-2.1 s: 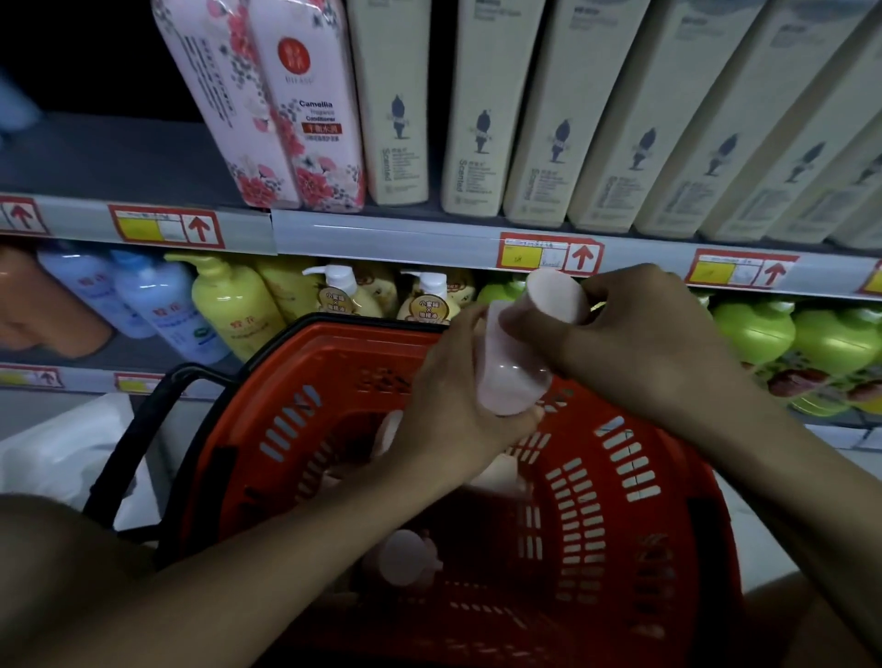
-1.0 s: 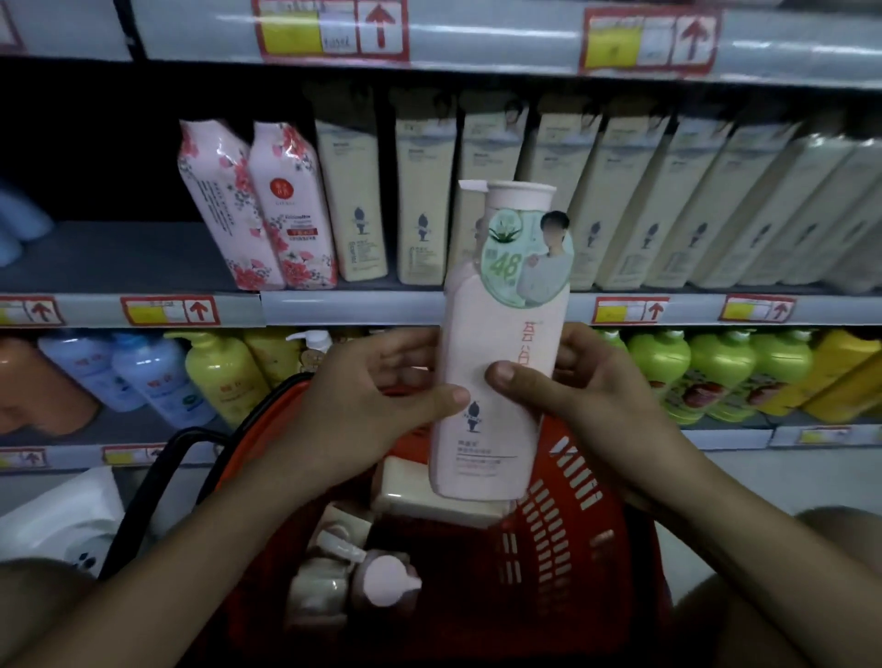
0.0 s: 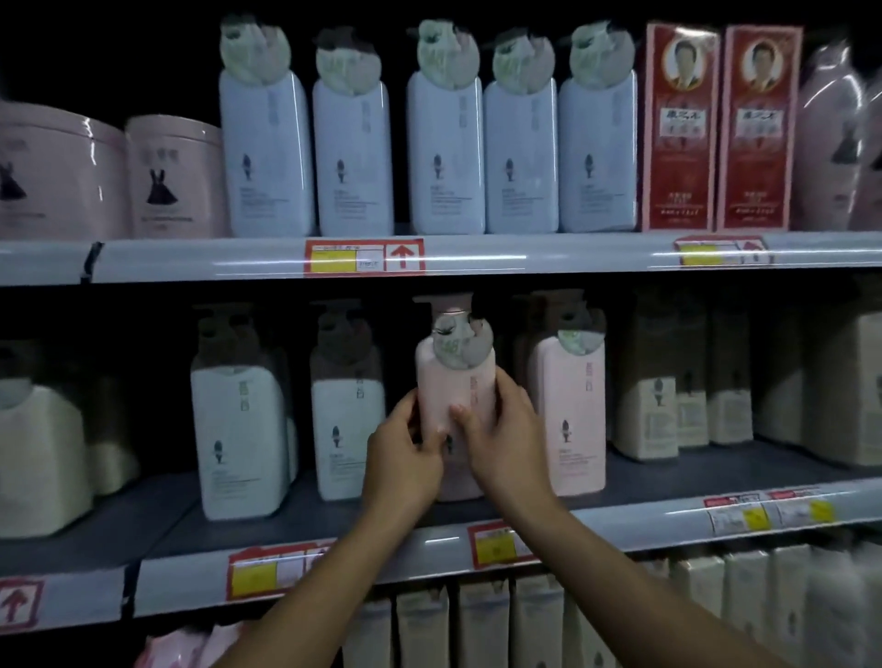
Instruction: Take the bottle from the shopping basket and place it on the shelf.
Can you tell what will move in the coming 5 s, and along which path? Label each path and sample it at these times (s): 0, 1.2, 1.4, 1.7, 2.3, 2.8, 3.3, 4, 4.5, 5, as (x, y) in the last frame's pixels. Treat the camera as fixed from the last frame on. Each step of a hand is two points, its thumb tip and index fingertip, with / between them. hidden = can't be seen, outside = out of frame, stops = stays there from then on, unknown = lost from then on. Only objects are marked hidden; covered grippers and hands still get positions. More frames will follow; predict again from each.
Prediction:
pink pump bottle: (456, 406) (462, 388) (462, 393) (462, 393) (462, 393) (462, 393) (462, 393) (462, 393) (462, 393) hidden
pink pump bottle: outside outside outside outside outside outside outside outside outside (457, 397)
left hand: (443, 422)/(435, 384) (453, 431)/(434, 417) (451, 461)/(443, 433) outside outside outside outside outside outside (442, 430)/(419, 384)
right hand: (459, 406)/(481, 365) (471, 464)/(464, 428) (465, 491)/(460, 442) outside outside outside outside outside outside (468, 412)/(489, 369)

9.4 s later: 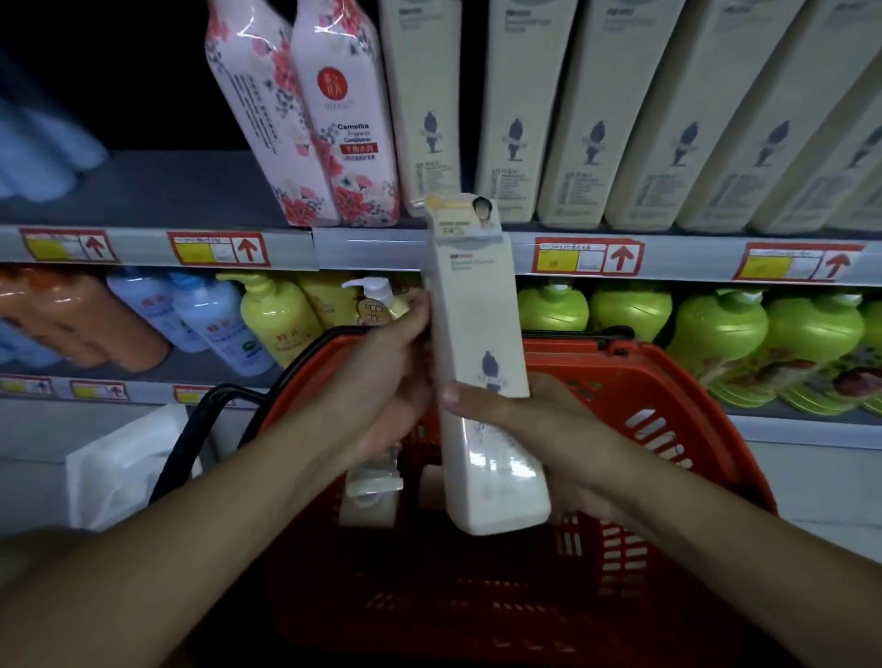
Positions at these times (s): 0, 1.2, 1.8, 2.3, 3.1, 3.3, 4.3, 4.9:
tall cream pump bottle: (371, 493) (371, 493) (371, 493) (371, 493) (371, 493) (371, 493) (371, 493) (394, 523)

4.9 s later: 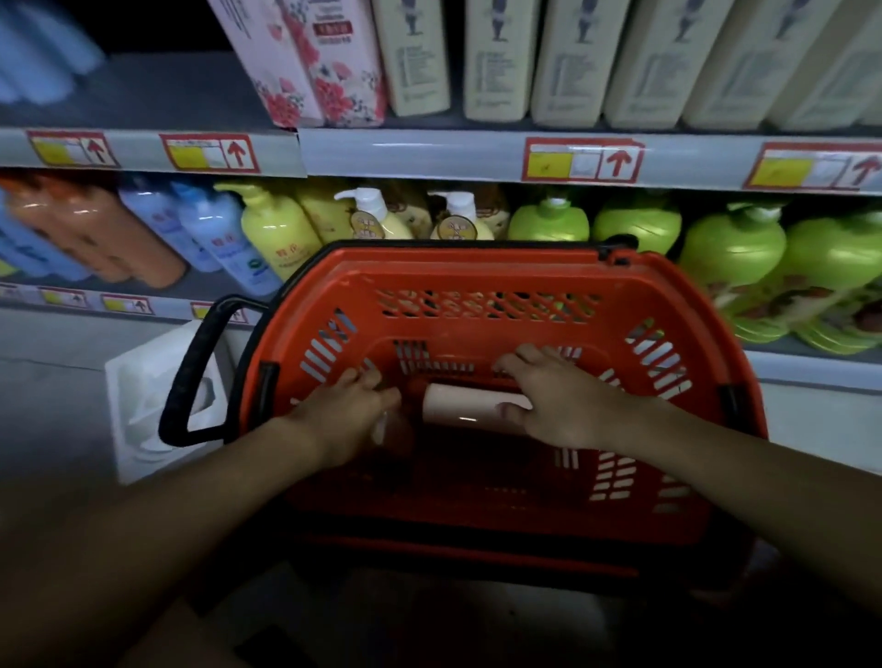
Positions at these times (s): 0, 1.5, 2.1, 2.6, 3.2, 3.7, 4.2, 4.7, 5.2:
tall cream pump bottle: (386, 430) (393, 415) (479, 375) (498, 224) (501, 234) hidden hidden hidden hidden
left hand: (371, 425)/(395, 400) (369, 438)/(391, 381) (468, 392)/(487, 325) (551, 289)/(509, 259) (501, 192)/(511, 201) unknown
right hand: (496, 405)/(493, 360) (514, 437)/(503, 388) (492, 451)/(478, 361) (483, 341)/(537, 284) (499, 325)/(473, 298) unknown

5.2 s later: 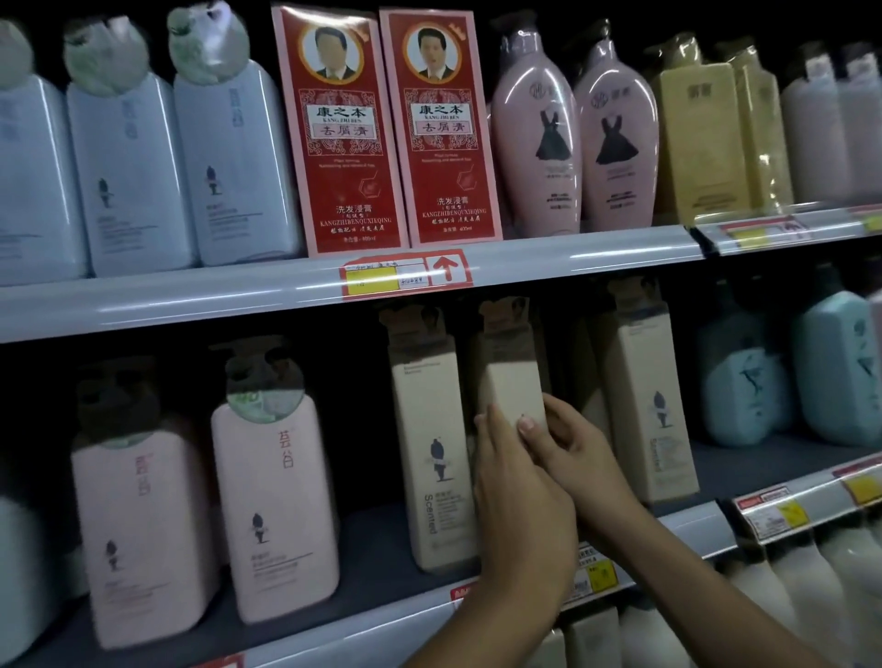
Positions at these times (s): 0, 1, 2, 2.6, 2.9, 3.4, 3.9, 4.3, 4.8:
tall cream pump bottle: (511, 406) (504, 424) stops
left hand: (522, 436)/(499, 385) (406, 561)/(404, 490) unknown
right hand: (524, 421)/(522, 396) (449, 552)/(452, 522) outside unknown

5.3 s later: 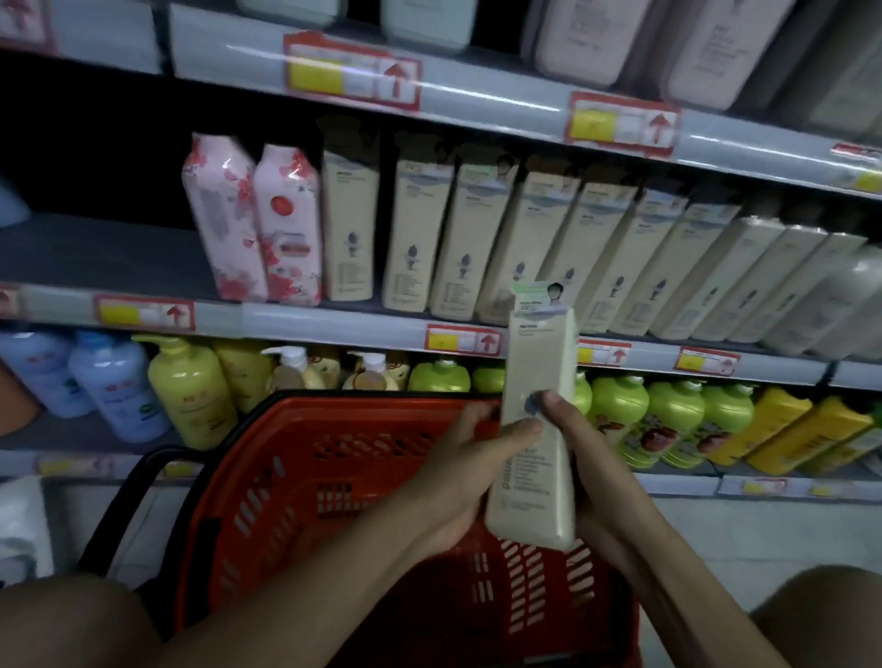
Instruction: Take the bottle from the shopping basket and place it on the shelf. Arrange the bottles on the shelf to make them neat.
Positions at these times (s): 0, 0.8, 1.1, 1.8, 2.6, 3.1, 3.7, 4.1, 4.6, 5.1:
tall cream pump bottle: (536, 420) outside outside outside outside outside outside stops
left hand: (540, 433)/(519, 417) outside outside outside outside outside outside (560, 240)/(556, 210) (409, 212)/(409, 184) outside
right hand: (536, 400)/(510, 404) outside outside outside outside outside outside (706, 309)/(666, 276) (527, 267)/(526, 235) outside

